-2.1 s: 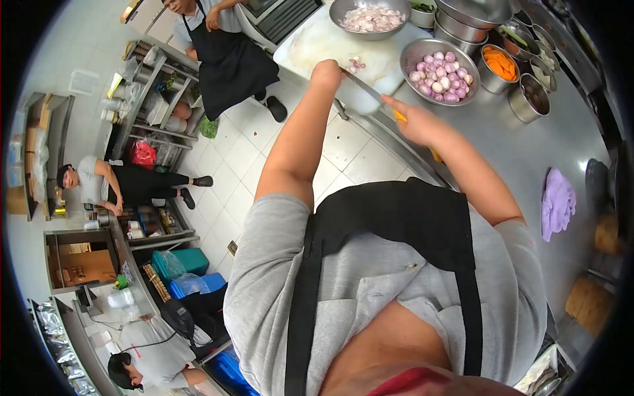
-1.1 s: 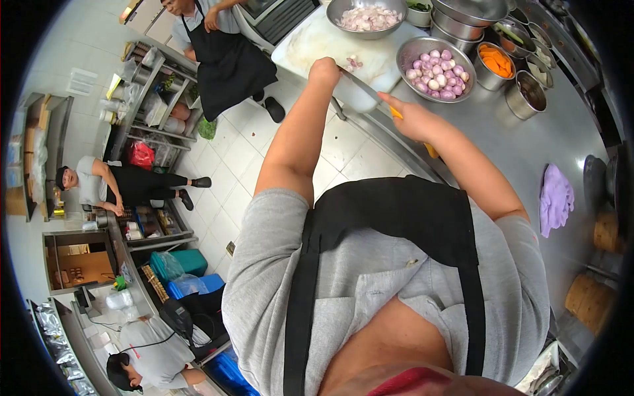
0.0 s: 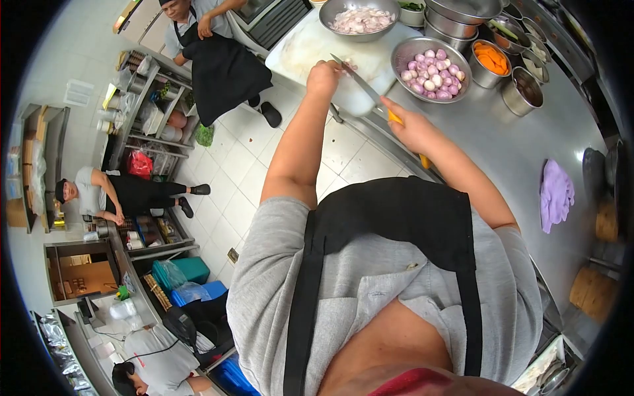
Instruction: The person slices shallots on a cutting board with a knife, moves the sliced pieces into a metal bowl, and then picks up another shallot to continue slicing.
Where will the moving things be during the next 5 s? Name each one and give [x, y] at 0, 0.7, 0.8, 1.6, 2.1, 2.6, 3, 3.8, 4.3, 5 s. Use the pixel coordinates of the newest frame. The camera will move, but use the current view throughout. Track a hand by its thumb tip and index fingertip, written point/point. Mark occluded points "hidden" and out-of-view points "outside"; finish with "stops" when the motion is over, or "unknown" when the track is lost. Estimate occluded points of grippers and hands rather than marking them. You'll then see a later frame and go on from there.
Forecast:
chef's knife with yellow handle: [377, 102] [377, 109] [377, 108] [375, 108] [368, 106] [372, 111] [375, 99] [403, 105] [363, 103] [424, 54]
sliced purple shallot: [340, 68] [336, 74] [336, 74] [335, 74] [335, 74] [334, 71] [342, 73] [342, 73] [340, 65] outside
left hand: [340, 70]/[338, 66] [336, 72]/[328, 71] [337, 74]/[328, 74] [335, 72]/[314, 76] [337, 77]/[314, 79] [330, 67]/[315, 78] [328, 65]/[321, 68] [330, 61]/[331, 58] [341, 57]/[333, 52] outside
right hand: [394, 122]/[383, 95] [394, 119]/[386, 102] [394, 119]/[385, 103] [394, 119]/[385, 103] [386, 117]/[377, 102] [389, 125]/[382, 107] [392, 122]/[384, 99] [424, 130]/[413, 102] [371, 117]/[370, 96] [436, 83]/[432, 52]

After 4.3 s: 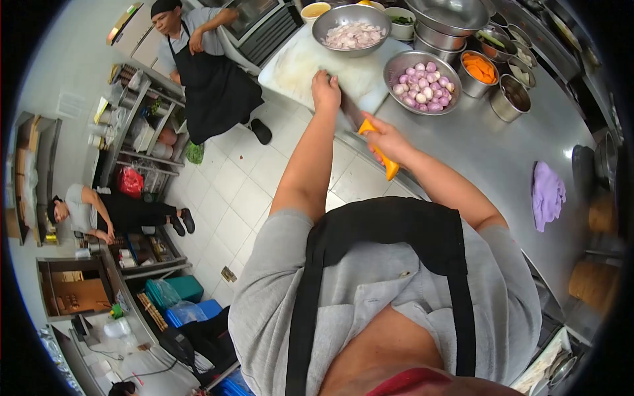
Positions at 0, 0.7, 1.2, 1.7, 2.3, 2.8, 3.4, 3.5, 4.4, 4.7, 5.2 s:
chef's knife with yellow handle: [358, 118] [418, 69] [464, 84] [497, 85] [436, 87] [379, 121] [387, 124] [386, 122] [392, 125] [378, 114] [392, 124]
sliced purple shallot: [334, 81] [363, 5] hidden hidden hidden hidden hidden hidden hidden hidden hidden
pale peeled shallot: hidden hidden hidden hidden [357, 62] [333, 92] stops
left hand: [334, 73]/[326, 68] outside [358, 18]/[355, 12] [423, 74]/[416, 69] [363, 61]/[357, 53] [335, 87]/[328, 87] [342, 86]/[331, 83] stops
right hand: [365, 132]/[364, 111] [431, 96]/[425, 66] [482, 127]/[478, 93] [503, 116]/[497, 97] [447, 120]/[442, 97] [394, 143]/[384, 117] [406, 148]/[397, 123] [404, 148]/[395, 123] [414, 151]/[402, 125] [393, 131]/[380, 106] [410, 145]/[398, 120]

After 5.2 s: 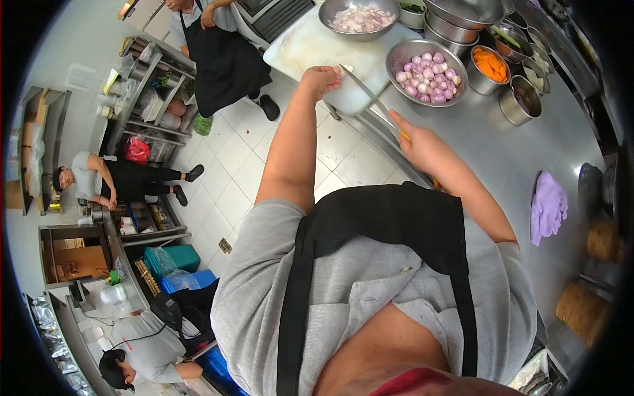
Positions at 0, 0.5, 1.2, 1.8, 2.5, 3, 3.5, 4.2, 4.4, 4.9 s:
chef's knife with yellow handle: [387, 112] [377, 104] [385, 114] stops
right hand: [404, 135]/[394, 108] [392, 125]/[381, 96] [405, 139]/[395, 110] [401, 136]/[390, 108] [398, 130]/[386, 100] [398, 125]/[390, 99] [399, 133]/[389, 106] [401, 134]/[392, 107] [398, 133]/[388, 104] [399, 133]/[387, 102]

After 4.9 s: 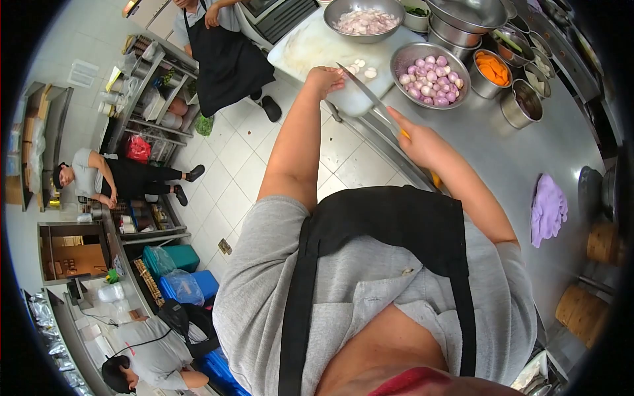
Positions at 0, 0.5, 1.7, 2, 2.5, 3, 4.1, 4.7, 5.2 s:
chef's knife with yellow handle: [386, 113] [385, 113] [386, 116] [385, 112] [386, 115] [377, 109] [384, 111] [393, 115] [391, 128]
right hand: [403, 134]/[391, 104] [402, 138]/[392, 108] [401, 138]/[392, 109] [401, 135]/[392, 107] [403, 138]/[392, 109] [390, 127]/[380, 99] [396, 130]/[390, 104] [400, 129]/[396, 107] [405, 136]/[400, 119]

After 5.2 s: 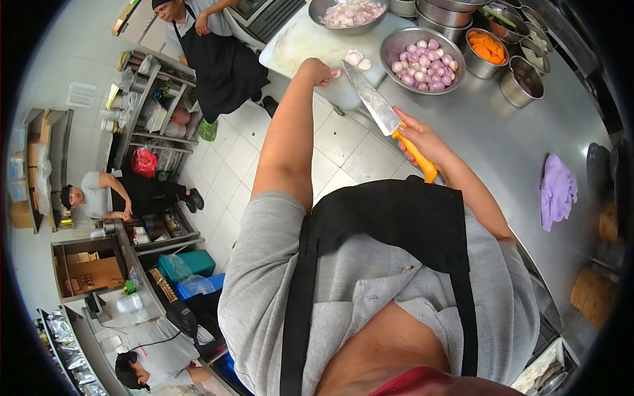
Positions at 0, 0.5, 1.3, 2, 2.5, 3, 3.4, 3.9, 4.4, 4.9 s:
chef's knife with yellow handle: [386, 119] [382, 117] [364, 108] [392, 117] [386, 115] [379, 116] [381, 116] [377, 114] [373, 114] [371, 110]
left hand: [339, 70]/[327, 72] [340, 72]/[330, 71] [338, 72]/[327, 69] [327, 64]/[319, 59] [342, 69]/[323, 71] [342, 71]/[323, 70] [343, 70]/[322, 75] [343, 71]/[324, 75] [342, 71]/[323, 74] [338, 71]/[318, 66]
right hand: [401, 126]/[394, 109] [396, 124]/[390, 110] [371, 113]/[370, 98] [406, 125]/[399, 107] [398, 122]/[393, 108] [391, 122]/[387, 109] [393, 123]/[389, 110] [389, 122]/[386, 109] [386, 122]/[382, 108] [383, 118]/[379, 105]

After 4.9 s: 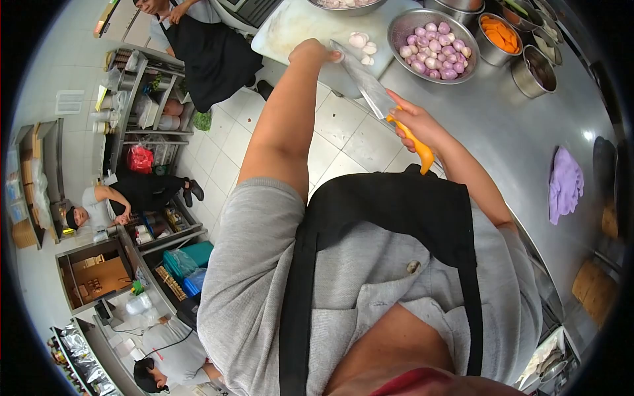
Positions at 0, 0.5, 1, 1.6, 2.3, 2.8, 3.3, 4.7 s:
chef's knife with yellow handle: [379, 101] [374, 96] [391, 114] [391, 96] [389, 99] [382, 97] [373, 97] [404, 103]
pale peeled shallot: [337, 56] [334, 56] [335, 56] [323, 46] [334, 60] [334, 60] [332, 58] [330, 51]
left hand: [339, 55]/[316, 50] [339, 54]/[314, 53] [341, 50]/[315, 49] [323, 41]/[312, 40] [337, 59]/[324, 57] [333, 59]/[323, 54] [336, 60]/[322, 54] [334, 50]/[327, 42]
right hand: [394, 110]/[388, 94] [388, 105]/[380, 87] [406, 123]/[396, 103] [403, 106]/[396, 85] [405, 106]/[396, 91] [396, 104]/[389, 89] [386, 105]/[381, 87] [416, 112]/[410, 92]

